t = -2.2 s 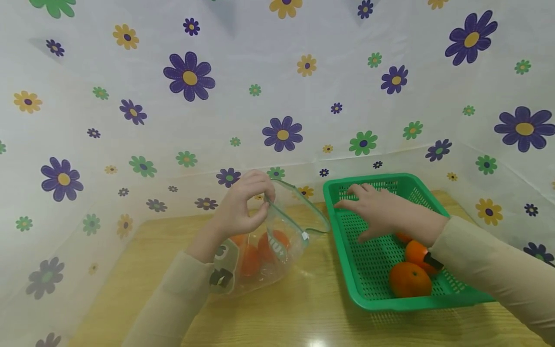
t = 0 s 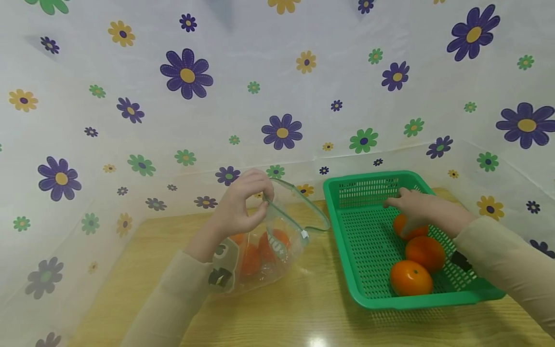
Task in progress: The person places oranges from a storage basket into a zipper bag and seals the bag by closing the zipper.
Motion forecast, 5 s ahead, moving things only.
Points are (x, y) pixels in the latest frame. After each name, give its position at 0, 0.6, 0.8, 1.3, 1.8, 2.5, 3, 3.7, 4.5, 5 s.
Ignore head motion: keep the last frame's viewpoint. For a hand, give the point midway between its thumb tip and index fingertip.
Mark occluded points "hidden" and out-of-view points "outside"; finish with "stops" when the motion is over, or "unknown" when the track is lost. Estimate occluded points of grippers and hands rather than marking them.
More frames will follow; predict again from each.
orange: (410, 227) (410, 227) (410, 225) (408, 226) (406, 225) (405, 225) (401, 220) (388, 208) (370, 209) (359, 210)
right hand: (378, 218) (381, 219) (383, 221) (385, 223) (385, 222) (385, 222) (382, 218) (367, 208) (350, 209) (341, 210)

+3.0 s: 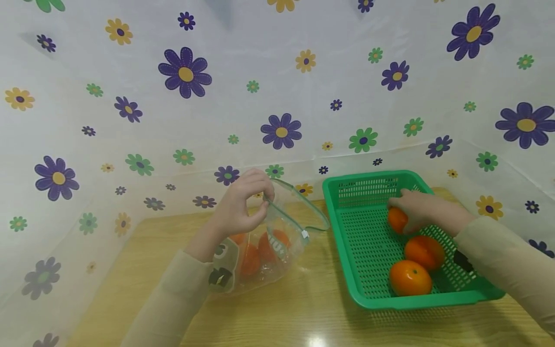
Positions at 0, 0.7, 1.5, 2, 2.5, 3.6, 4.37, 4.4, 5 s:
orange: (401, 220) (388, 208) (370, 209) (359, 209) (352, 210) (324, 212) (314, 210) (314, 210) (314, 216)
right hand: (381, 218) (366, 208) (350, 209) (340, 209) (334, 210) (307, 212) (297, 212) (297, 212) (297, 218)

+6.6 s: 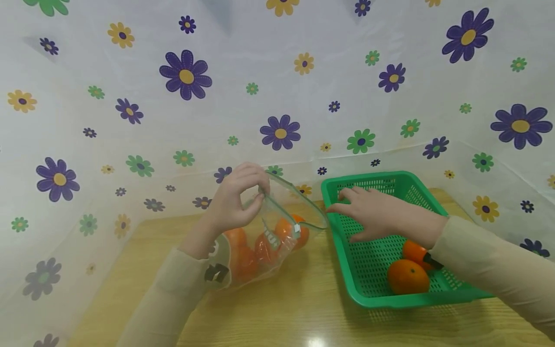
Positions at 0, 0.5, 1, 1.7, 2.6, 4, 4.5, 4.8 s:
orange: (419, 254) (419, 254) (419, 254) (419, 254) (419, 254) (418, 251) (408, 245) (406, 240)
right hand: (326, 223) (336, 224) (346, 225) (362, 228) (377, 236) (400, 250) (389, 244) (387, 239)

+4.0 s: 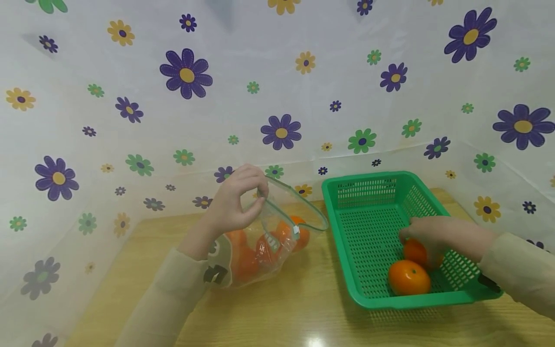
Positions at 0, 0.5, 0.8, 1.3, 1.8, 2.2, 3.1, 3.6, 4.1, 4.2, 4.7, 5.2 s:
orange: (420, 252) (410, 245) (407, 241) (397, 232) (388, 222) (377, 216) (351, 206) (333, 205) (320, 204) (317, 203) (301, 205) (293, 207)
right hand: (401, 251) (390, 244) (388, 240) (377, 230) (367, 221) (357, 215) (333, 207) (316, 205) (303, 204) (301, 203) (289, 205) (282, 209)

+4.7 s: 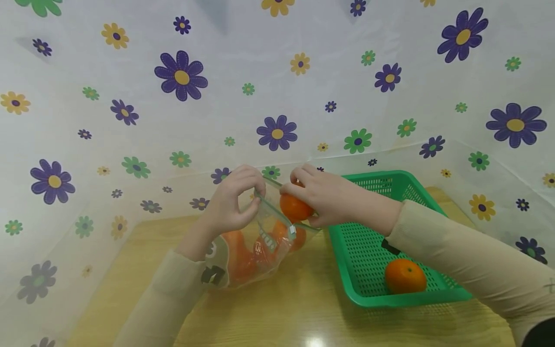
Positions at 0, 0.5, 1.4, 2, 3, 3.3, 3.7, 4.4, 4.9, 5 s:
orange: (297, 205) (289, 208) (281, 218) (276, 218) (255, 259) stops
right hand: (285, 205) (278, 209) (274, 211) (271, 208) (302, 213) (313, 214) (326, 217) (347, 227) (362, 240) (365, 243)

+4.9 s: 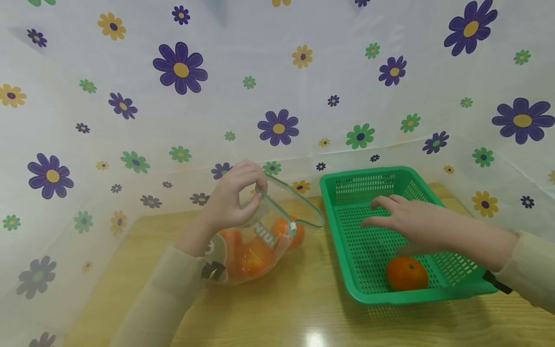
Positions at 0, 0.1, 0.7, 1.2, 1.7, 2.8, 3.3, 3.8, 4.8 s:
orange: (407, 274) (407, 274) (407, 274) (408, 274) (409, 273) (382, 241) (362, 227) (344, 215) (309, 205)
right hand: (363, 237) (367, 241) (377, 260) (392, 272) (393, 269) (364, 241) (345, 226) (329, 216) (297, 207)

